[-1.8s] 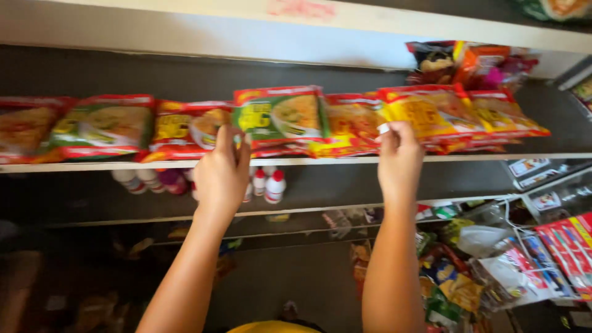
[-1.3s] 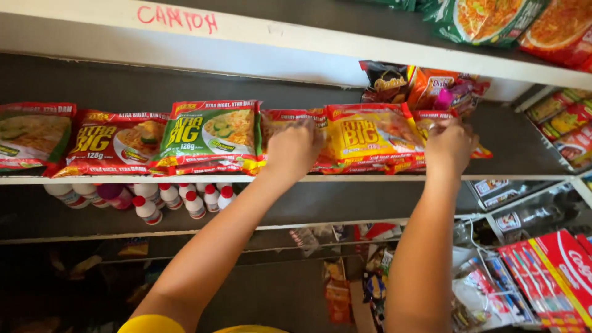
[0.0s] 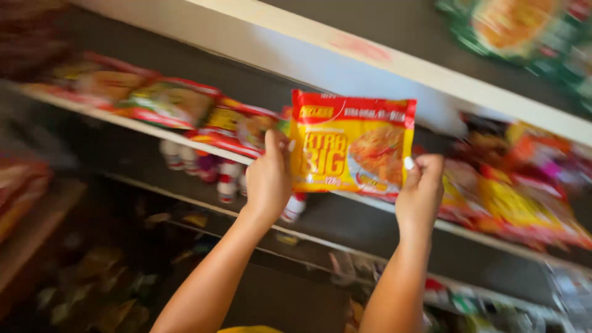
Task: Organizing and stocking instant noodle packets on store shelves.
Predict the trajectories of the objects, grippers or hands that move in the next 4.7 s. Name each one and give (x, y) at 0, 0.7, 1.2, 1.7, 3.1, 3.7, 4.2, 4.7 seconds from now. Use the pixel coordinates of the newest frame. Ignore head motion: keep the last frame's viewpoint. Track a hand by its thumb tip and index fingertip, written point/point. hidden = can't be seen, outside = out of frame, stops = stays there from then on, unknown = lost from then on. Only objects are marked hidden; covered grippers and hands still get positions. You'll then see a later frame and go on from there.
yellow Xtra Big noodle packet: (352, 145) (35, 191) outside outside stops
green Xtra Big noodle packet: (286, 125) (286, 125) (286, 125) (286, 125) (286, 125) (316, 136) (207, 143) (12, 208)
left hand: (291, 145)/(280, 142) outside outside outside (276, 128)/(269, 125) (271, 122)/(268, 120) (163, 146)/(170, 152) outside
right hand: (415, 165)/(420, 163) (84, 158)/(88, 155) outside/(2, 213) (28, 204)/(41, 198) (377, 155)/(383, 160) (354, 145)/(361, 147) (272, 131)/(275, 135) (112, 168)/(118, 165)

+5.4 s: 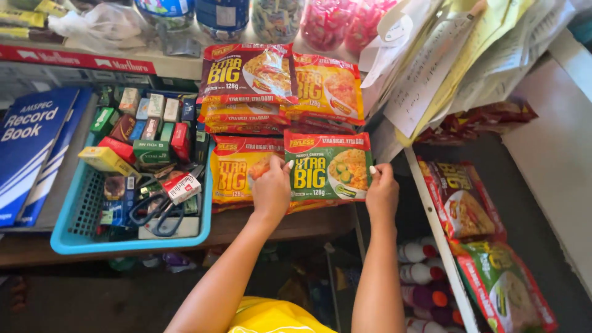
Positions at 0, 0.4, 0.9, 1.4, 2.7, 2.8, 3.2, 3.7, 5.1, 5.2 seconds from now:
green Xtra Big noodle packet: (327, 166) (324, 167) (311, 158) stops
red Xtra Big noodle packet: outside outside outside outside outside outside outside (482, 227) (233, 154) (232, 153)
left hand: (289, 164)/(281, 166) (292, 167)/(277, 163) (333, 162)/(325, 159) (443, 235)/(433, 228) (550, 321)/(546, 313) outside/(563, 323) outside (421, 180)/(403, 185) (197, 143)/(183, 146) (194, 139)/(181, 140)
right hand: (376, 168)/(377, 169) (365, 164)/(367, 164) (409, 184)/(409, 191) outside outside outside outside (546, 264)/(527, 271) (269, 145)/(279, 147) (270, 145)/(279, 147)

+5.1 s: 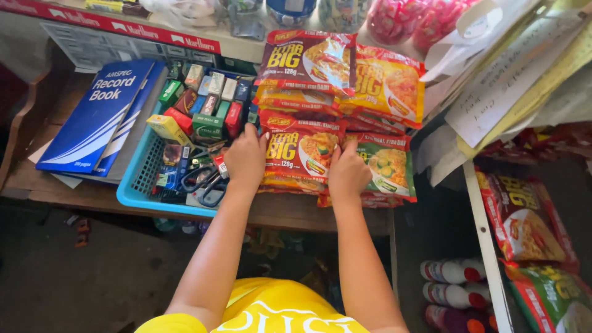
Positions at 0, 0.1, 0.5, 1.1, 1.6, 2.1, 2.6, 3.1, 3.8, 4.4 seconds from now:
red Xtra Big noodle packet: (300, 151) (300, 150) (315, 154) stops
green Xtra Big noodle packet: (553, 301) (553, 301) (553, 301) (553, 301) outside outside outside (534, 253) (370, 151) (383, 150)
left hand: (267, 135)/(253, 136) (267, 132)/(255, 131) (339, 129)/(334, 126) (540, 257)/(550, 245) outside outside/(575, 322) outside/(589, 314) (496, 213)/(478, 209) (331, 138)/(317, 148) (386, 124)/(366, 119)
right hand: (337, 146)/(346, 150) (339, 147)/(347, 150) (433, 173)/(432, 179) outside outside outside outside outside (419, 155)/(423, 159) (474, 177)/(475, 182)

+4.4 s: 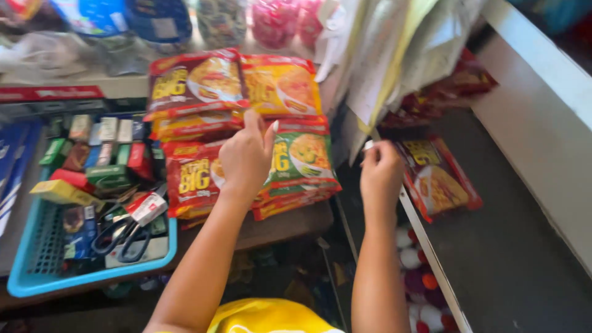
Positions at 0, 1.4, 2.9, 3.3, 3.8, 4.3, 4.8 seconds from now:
maroon Xtra Big noodle packet: (435, 176) (457, 205) (358, 169) (217, 156) (207, 159) (210, 166) (210, 166)
left hand: (276, 123)/(258, 124) (449, 184)/(443, 172) (294, 139)/(289, 143) (155, 141)/(156, 147) (167, 149)/(158, 156) (240, 134)/(234, 128) (400, 220)/(398, 210)
right hand: (370, 147)/(373, 150) (486, 257)/(495, 257) (420, 166)/(414, 170) (268, 128)/(271, 130) (236, 136)/(243, 135) (325, 153)/(325, 154) (508, 330)/(504, 330)

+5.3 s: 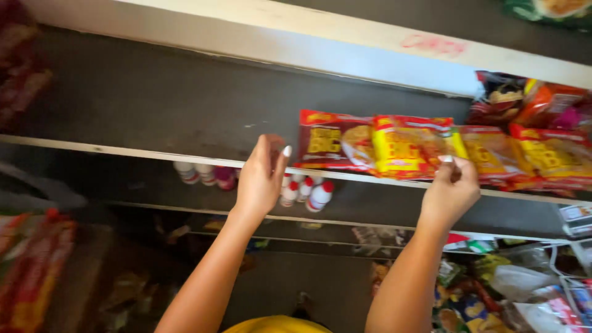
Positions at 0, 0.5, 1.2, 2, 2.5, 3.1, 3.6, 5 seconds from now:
yellow and red cheese noodle packet: (416, 148) (416, 148) (414, 130) (165, 186) outside outside outside hidden
left hand: (287, 151)/(279, 145) (372, 121)/(359, 109) (367, 129)/(354, 114) (71, 249)/(74, 233) outside outside outside (202, 196)/(196, 199)
right hand: (448, 158)/(446, 159) (485, 138)/(488, 136) (456, 132)/(457, 136) (227, 156)/(219, 152) outside/(15, 245) outside outside (344, 157)/(343, 160)

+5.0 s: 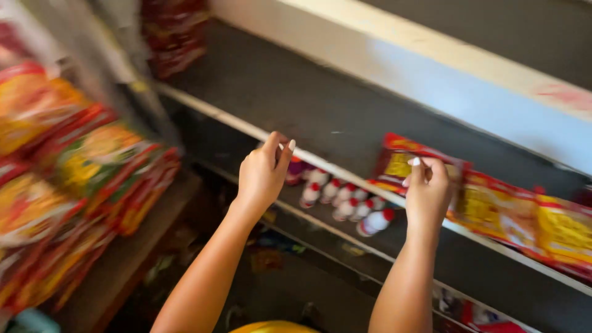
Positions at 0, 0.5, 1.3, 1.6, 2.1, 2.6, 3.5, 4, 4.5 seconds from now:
maroon Xtra Big noodle packet: (416, 171) (416, 171) (420, 140) (379, 130) (247, 134) (52, 125) (24, 116) (38, 98) (38, 98)
left hand: (292, 145)/(285, 147) (382, 147)/(370, 148) (377, 128)/(380, 135) (335, 135)/(341, 131) (192, 156)/(196, 158) outside outside (115, 90)/(101, 103) (290, 98)/(276, 107)
right hand: (415, 161)/(413, 164) (472, 178)/(478, 177) (459, 155)/(463, 151) (415, 137)/(411, 142) (297, 115)/(294, 125) (116, 87)/(124, 89) (92, 83)/(105, 83) (188, 84)/(192, 89) (350, 98)/(347, 105)

